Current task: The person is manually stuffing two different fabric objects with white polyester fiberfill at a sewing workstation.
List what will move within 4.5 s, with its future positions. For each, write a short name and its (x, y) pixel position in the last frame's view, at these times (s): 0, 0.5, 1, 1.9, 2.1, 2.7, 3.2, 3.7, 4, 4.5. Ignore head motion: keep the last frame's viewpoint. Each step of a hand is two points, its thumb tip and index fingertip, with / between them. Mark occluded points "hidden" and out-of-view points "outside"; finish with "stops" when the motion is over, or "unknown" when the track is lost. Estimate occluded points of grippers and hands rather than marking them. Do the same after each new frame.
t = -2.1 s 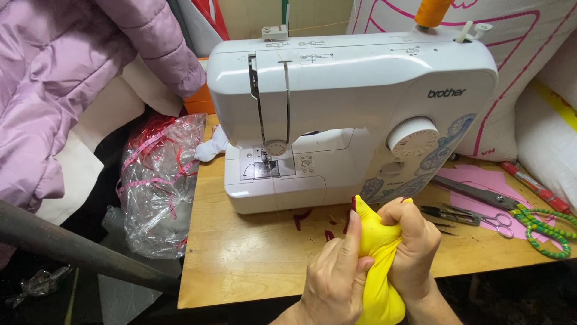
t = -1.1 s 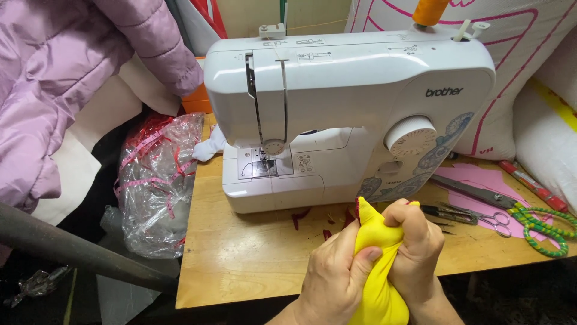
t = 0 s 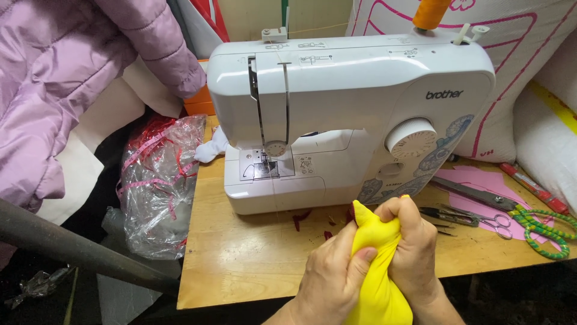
yellow and red fabric toy shell: (377, 269) (374, 269) (380, 271) (384, 265) (380, 269) (384, 267) (374, 266) (367, 259) (350, 261) (352, 258)
left hand: (370, 249)/(366, 235) (361, 230)/(370, 228) (369, 243)/(368, 247) (376, 251)/(362, 204) (367, 238)/(368, 206) (376, 257)/(364, 211) (366, 233)/(370, 218) (359, 245)/(346, 205) (341, 226)/(340, 227) (346, 230)/(348, 218)
right hand: (367, 223)/(383, 222) (371, 231)/(378, 214) (373, 236)/(380, 217) (380, 226)/(392, 211) (372, 236)/(374, 208) (373, 234)/(389, 216) (366, 235)/(368, 204) (357, 218)/(370, 215) (343, 223)/(352, 208) (346, 223)/(353, 215)

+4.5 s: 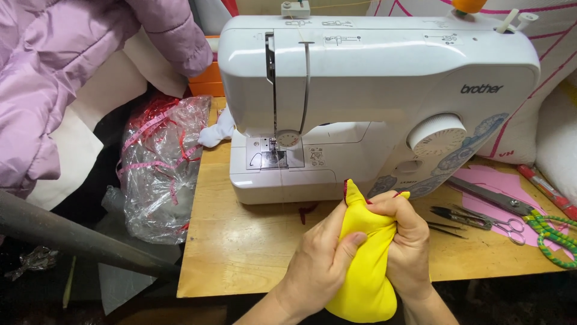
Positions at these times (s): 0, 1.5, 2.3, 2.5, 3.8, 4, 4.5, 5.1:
yellow and red fabric toy shell: (365, 262) (368, 265) (376, 272) (381, 275) (371, 267) (367, 261) (371, 264) (357, 264)
left hand: (361, 233)/(363, 219) (354, 231)/(357, 221) (363, 254)/(362, 214) (367, 258)/(365, 215) (365, 249)/(360, 236) (361, 232)/(360, 212) (368, 247)/(357, 239) (353, 221)/(351, 207)
right hand: (360, 224)/(368, 215) (363, 225)/(369, 206) (365, 223)/(370, 197) (366, 231)/(368, 207) (356, 230)/(376, 228) (361, 223)/(376, 202) (366, 218)/(379, 208) (357, 229)/(374, 205)

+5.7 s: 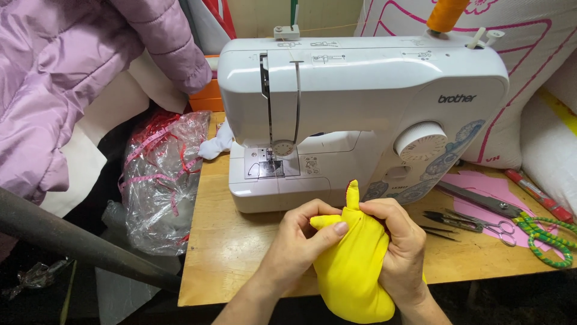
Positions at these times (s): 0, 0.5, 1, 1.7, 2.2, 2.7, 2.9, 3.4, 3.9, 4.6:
yellow and red fabric toy shell: (353, 265) (339, 253) (355, 261) (372, 271) (368, 268) (350, 247) (356, 244) (363, 259) (341, 270) (330, 260)
left hand: (346, 225)/(345, 225) (342, 204)/(338, 199) (339, 212)/(340, 202) (361, 245)/(354, 241) (359, 243)/(349, 196) (336, 218)/(326, 183) (326, 210)/(320, 197) (322, 213)/(326, 205) (320, 210)/(323, 225) (309, 201)/(320, 190)
right hand: (356, 227)/(359, 209) (336, 253)/(336, 207) (365, 242)/(349, 203) (365, 246)/(373, 226) (368, 242)/(377, 220) (369, 226)/(374, 206) (391, 234)/(373, 204) (352, 257)/(348, 219) (359, 236)/(344, 215) (372, 258)/(356, 205)

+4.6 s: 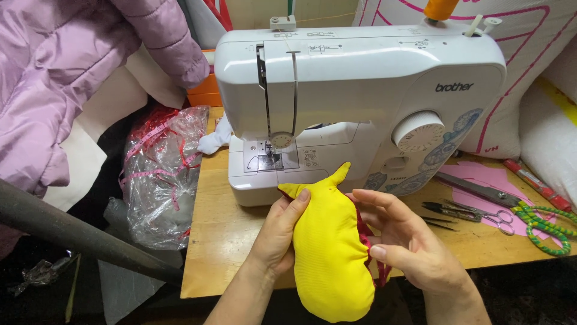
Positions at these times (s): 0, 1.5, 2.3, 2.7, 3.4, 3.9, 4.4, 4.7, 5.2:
yellow and red fabric toy shell: (330, 251) (351, 255) (357, 265) (356, 267) (362, 265) (371, 270) (369, 264) (369, 262) (347, 245)
left hand: (308, 192)/(319, 182) (332, 203)/(347, 201) (352, 225)/(355, 232) (348, 219)/(362, 215) (347, 220)/(352, 236) (361, 237)/(356, 239) (351, 220)/(354, 235) (357, 231)/(355, 236) (339, 201)/(344, 196)
right hand: (371, 247)/(355, 196) (356, 218)/(350, 197) (355, 216)/(367, 215) (349, 223)/(352, 211) (362, 237)/(352, 209) (364, 222)/(382, 233) (357, 225)/(361, 210) (352, 221)/(374, 217) (346, 241)/(343, 183)

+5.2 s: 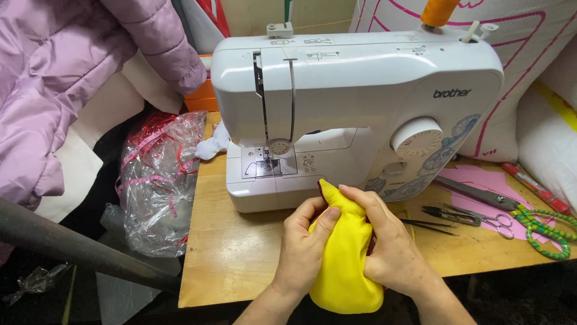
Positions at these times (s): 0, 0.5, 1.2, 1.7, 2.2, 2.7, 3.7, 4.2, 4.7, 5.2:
yellow and red fabric toy shell: (345, 253) (361, 261) (365, 256) (364, 265) (358, 251) (343, 262) (296, 251) (295, 249) (299, 255) (296, 256)
left hand: (337, 209)/(342, 203) (347, 235)/(352, 226) (359, 239)/(363, 225) (352, 234)/(358, 223) (336, 209)/(341, 211) (307, 220)/(309, 233) (286, 248)/(271, 213) (220, 297)/(186, 276) (172, 228)/(181, 219) (188, 217)/(189, 206)
right hand: (345, 248)/(341, 190) (360, 220)/(382, 196) (362, 225)/(380, 223) (355, 241)/(363, 228) (371, 232)/(361, 207) (368, 231)/(370, 236) (316, 237)/(315, 234) (313, 227)/(313, 222) (314, 236)/(313, 227) (313, 237)/(312, 233)

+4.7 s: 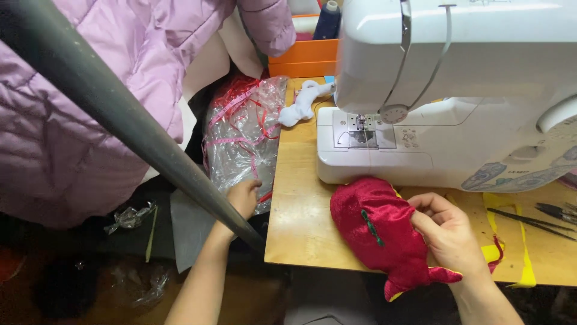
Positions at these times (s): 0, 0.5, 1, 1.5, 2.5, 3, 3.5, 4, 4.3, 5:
yellow and red fabric toy shell: (382, 232) (381, 233) (383, 232) (376, 235) (362, 231) (362, 231) (362, 231) (362, 231) (362, 231) (377, 231)
clump of white fiberfill: hidden hidden (247, 181) (259, 175) (236, 182) (236, 213) (237, 250) (383, 167) (438, 206) (326, 231)
left hand: (254, 188)/(261, 181) (263, 180)/(263, 170) (236, 192)/(234, 184) (255, 188)/(257, 186) (197, 201)/(206, 185) unknown
right hand: (408, 216)/(409, 206) (412, 216)/(411, 211) (413, 218)/(413, 213) (415, 217)/(414, 214) (258, 170)/(247, 165) (255, 170)/(246, 166) (265, 169)/(255, 173) (413, 165)/(397, 141) (458, 226)/(462, 192) (394, 200)/(382, 204)

